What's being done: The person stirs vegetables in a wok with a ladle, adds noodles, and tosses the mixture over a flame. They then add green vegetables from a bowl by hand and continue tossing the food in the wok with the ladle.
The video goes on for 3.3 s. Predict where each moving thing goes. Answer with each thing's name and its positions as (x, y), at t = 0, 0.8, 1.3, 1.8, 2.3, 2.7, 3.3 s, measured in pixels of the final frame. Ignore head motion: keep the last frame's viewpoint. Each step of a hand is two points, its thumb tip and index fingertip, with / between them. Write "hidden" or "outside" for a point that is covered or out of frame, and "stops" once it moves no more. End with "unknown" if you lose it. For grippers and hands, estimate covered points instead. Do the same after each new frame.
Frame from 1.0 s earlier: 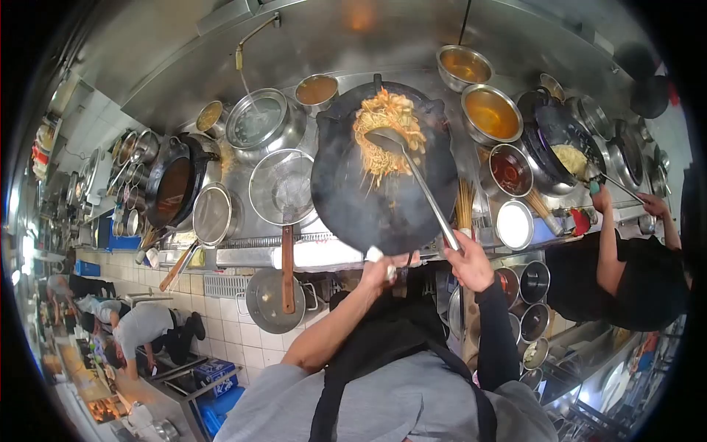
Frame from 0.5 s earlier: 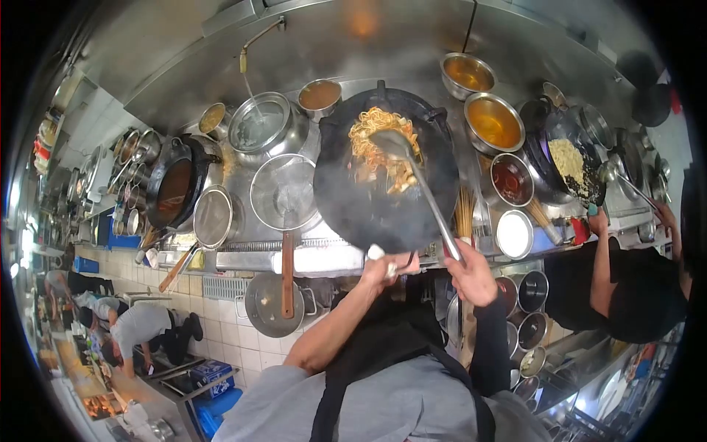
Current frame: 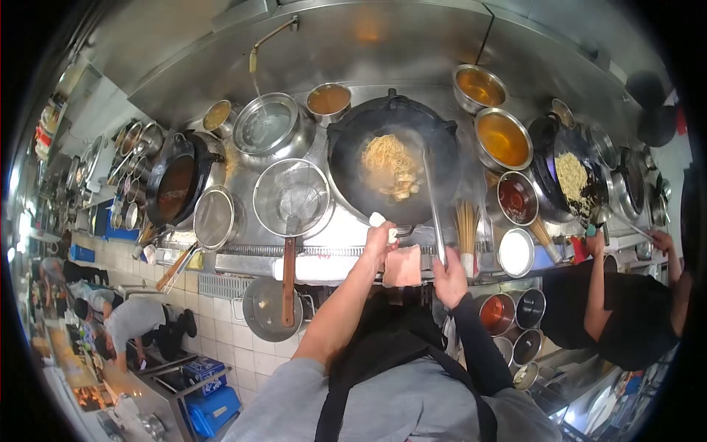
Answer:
black wok: (393, 166) (393, 164) (390, 186) (392, 191) (391, 187) (390, 193) (398, 198)
long metal ladle: (430, 193) (331, 85) (415, 219) (417, 230) (416, 220) (428, 234) (445, 221)
white cloth: (380, 223) (374, 221) (371, 242) (373, 244) (371, 250) (367, 239) (370, 274)
stir-fried noodles and vegetables: (389, 165) (396, 162) (387, 182) (398, 184) (393, 174) (386, 185) (399, 171)
left hand: (393, 223)/(393, 228) (388, 216)/(396, 220) (385, 248)/(385, 249) (387, 247)/(386, 249) (383, 252)/(385, 255) (381, 240)/(383, 241) (381, 278)/(380, 273)
right hand: (436, 258)/(438, 245) (344, 160)/(346, 154) (446, 282)/(447, 271) (450, 292)/(452, 276) (448, 283)/(450, 267) (463, 284)/(462, 269) (435, 278)/(435, 274)

